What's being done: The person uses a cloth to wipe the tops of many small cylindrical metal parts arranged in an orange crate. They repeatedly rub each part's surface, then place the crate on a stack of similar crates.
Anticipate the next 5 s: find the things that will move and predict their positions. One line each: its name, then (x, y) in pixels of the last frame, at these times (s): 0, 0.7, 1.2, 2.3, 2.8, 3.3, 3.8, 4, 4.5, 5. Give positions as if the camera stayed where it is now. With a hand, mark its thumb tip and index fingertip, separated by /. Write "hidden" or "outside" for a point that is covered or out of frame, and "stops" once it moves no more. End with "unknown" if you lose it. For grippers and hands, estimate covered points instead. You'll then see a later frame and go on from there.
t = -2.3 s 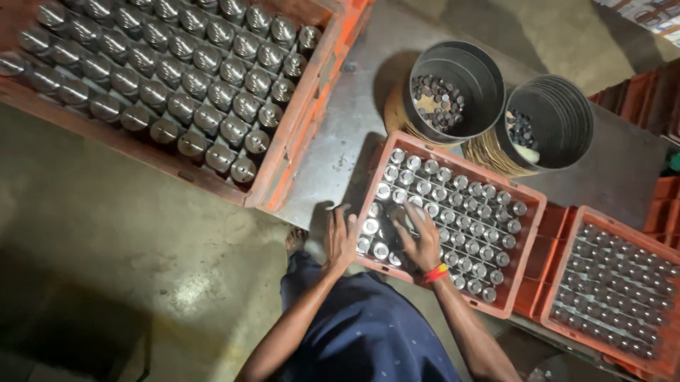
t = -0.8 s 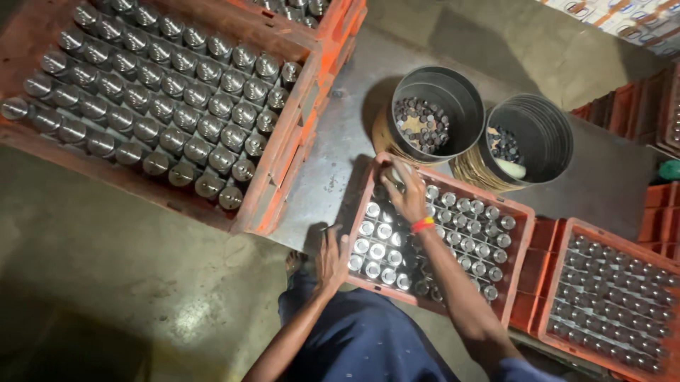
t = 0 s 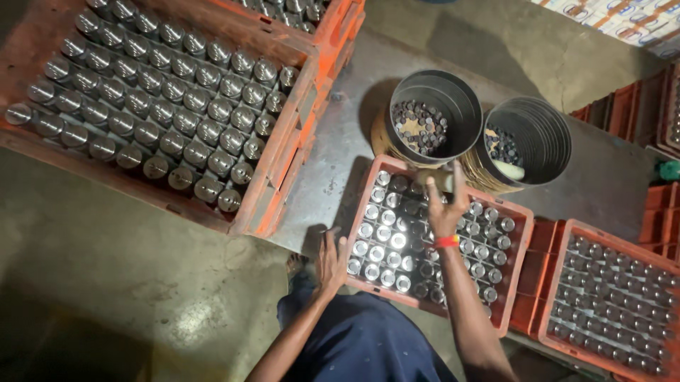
cream cylindrical wiping roll: (436, 181) (409, 187) (421, 296) (429, 256) (415, 252) (467, 286) (496, 230) (470, 285) (419, 205) (405, 157)
left hand: (342, 238)/(337, 228) (341, 239)/(337, 230) (335, 242)/(334, 233) (325, 239)/(318, 235) (326, 240)/(324, 233) (324, 240)/(319, 231) (298, 263)/(290, 253) (314, 312)/(309, 303) (432, 204)/(415, 203) (410, 153)/(419, 145)
right hand: (424, 177)/(443, 158) (395, 190)/(406, 166) (411, 304)/(424, 283) (419, 254)/(431, 241) (403, 257)/(411, 246) (454, 289)/(473, 271) (479, 230)/(496, 209) (450, 283)/(454, 269) (501, 253)/(508, 238) (478, 283)/(491, 278)

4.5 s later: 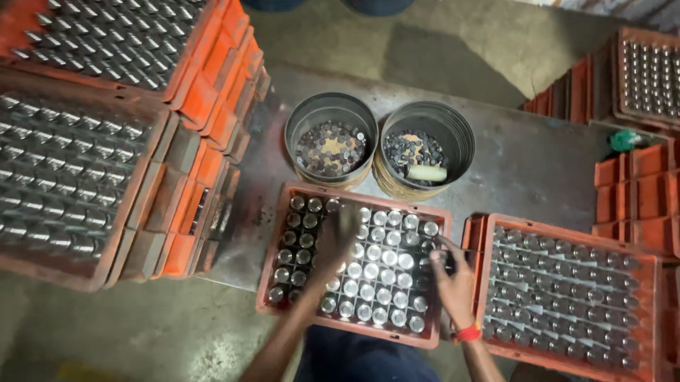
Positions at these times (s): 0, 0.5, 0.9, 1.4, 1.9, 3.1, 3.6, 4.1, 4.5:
orange crate of metal cylinders: (356, 264) (356, 264) (353, 276) (367, 273) (502, 307) (604, 307) (569, 306) stops
cream cylindrical wiping roll: (345, 221) (334, 175) (326, 165) stops
left hand: (359, 217)/(351, 218) (342, 169)/(350, 160) (285, 266)/(274, 267) (282, 236)/(283, 233) (406, 262)/(398, 260) (444, 269)/(439, 251) (313, 322)/(305, 304) (180, 331)/(174, 331) (133, 276)/(125, 279)
right hand: (435, 257)/(443, 240) (433, 289)/(450, 281) (433, 289)/(438, 290) (444, 289)/(453, 289) (593, 290)/(593, 292) (623, 369)/(603, 369) (566, 344)/(586, 316) (342, 269)/(330, 255) (223, 207)/(225, 206)

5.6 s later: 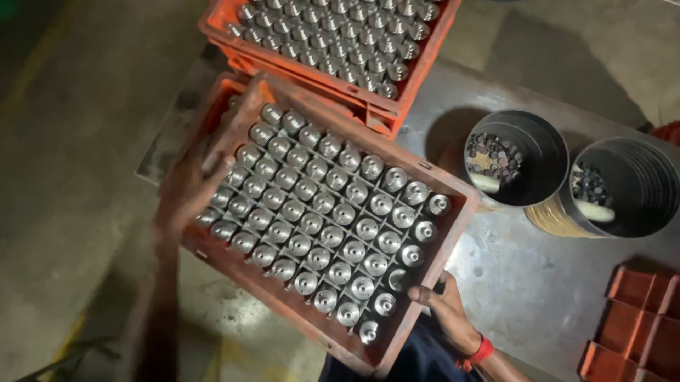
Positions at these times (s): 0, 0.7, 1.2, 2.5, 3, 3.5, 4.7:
orange crate of metal cylinders: (324, 221) (320, 251) (394, 301) (496, 281) (504, 277) stops
handful of small black caps: hidden hidden hidden hidden hidden (546, 178) (581, 183)
left hand: (232, 156)/(212, 125) (250, 209)/(227, 187) (310, 297)/(293, 283) (417, 239)/(390, 223) (409, 230)/(395, 226) (395, 239)/(382, 241) (399, 229)/(376, 217)
right hand: (414, 291)/(420, 270) (432, 300)/(435, 269) (474, 297)/(459, 295) (581, 285)/(609, 292) (568, 166)/(608, 161) (522, 181)/(543, 152) (602, 151)/(582, 152)

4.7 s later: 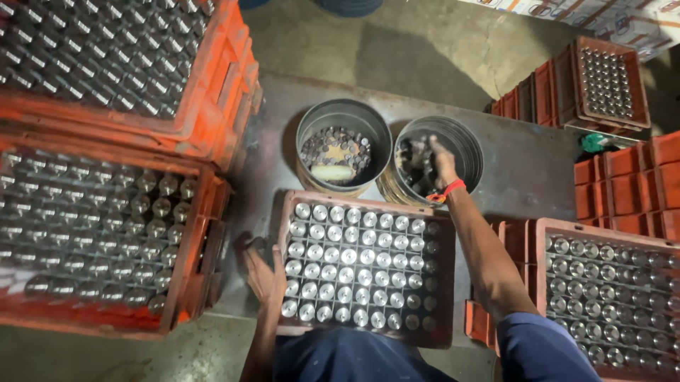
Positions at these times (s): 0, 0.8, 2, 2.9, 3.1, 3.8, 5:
handful of small black caps: (423, 161) (378, 257) (265, 311) (295, 307) (281, 309) (294, 305) (284, 300)
left hand: (276, 246)/(252, 241) (307, 270)/(325, 269) (252, 300)/(263, 297) (290, 289)/(302, 286) (270, 292)/(284, 293) (286, 287)/(294, 288) (275, 282)/(288, 279)
right hand: (428, 130)/(417, 134) (380, 229)/(378, 243) (306, 304)/(306, 296) (302, 303)/(302, 295) (309, 291)/(316, 283) (308, 286)/(307, 280) (318, 255)/(319, 246)

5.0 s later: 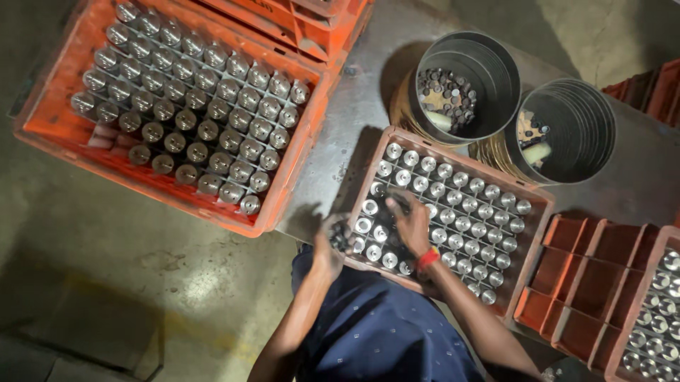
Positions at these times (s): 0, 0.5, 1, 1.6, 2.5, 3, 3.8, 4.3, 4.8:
handful of small black caps: (340, 236) (343, 238) (343, 245) (336, 234) (328, 247) (349, 251) (327, 274) (337, 269) (352, 259)
left hand: (335, 216)/(348, 217) (332, 213)/(344, 222) (342, 222)/(345, 228) (329, 210)/(343, 210) (329, 227)/(337, 225) (356, 242)/(362, 234) (315, 253)/(327, 265) (330, 249)/(341, 256) (349, 242)/(357, 245)
right hand: (385, 202)/(387, 193) (378, 200)/(380, 180) (383, 214)/(383, 204) (383, 173)/(384, 164) (396, 162)/(394, 158) (351, 256)/(352, 246) (368, 256)/(368, 252) (363, 247)/(365, 238) (390, 263)/(393, 256)

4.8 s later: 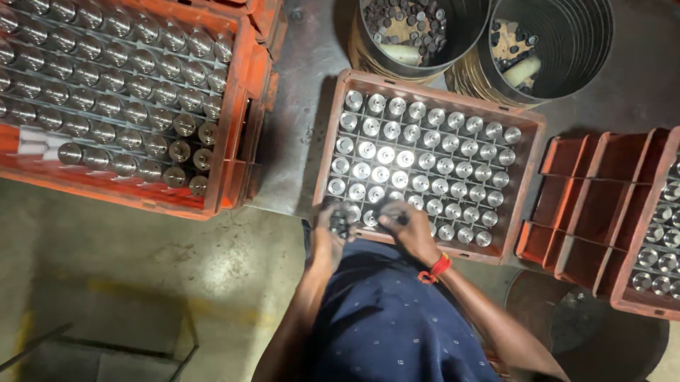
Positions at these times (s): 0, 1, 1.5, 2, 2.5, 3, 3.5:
handful of small black caps: (340, 221) (350, 229) (380, 233) (366, 234) (392, 236) (354, 242) (350, 239)
left hand: (333, 204)/(343, 206) (345, 211)/(351, 212) (386, 222)/(392, 214) (367, 213)/(375, 217) (402, 222)/(405, 216) (360, 222)/(365, 219) (355, 217)/(356, 223)
right hand: (380, 218)/(382, 210) (387, 226)/(390, 221) (391, 230)/(385, 221) (399, 225)/(402, 223) (399, 236)/(398, 224) (422, 231)/(422, 228) (415, 217)/(430, 214)

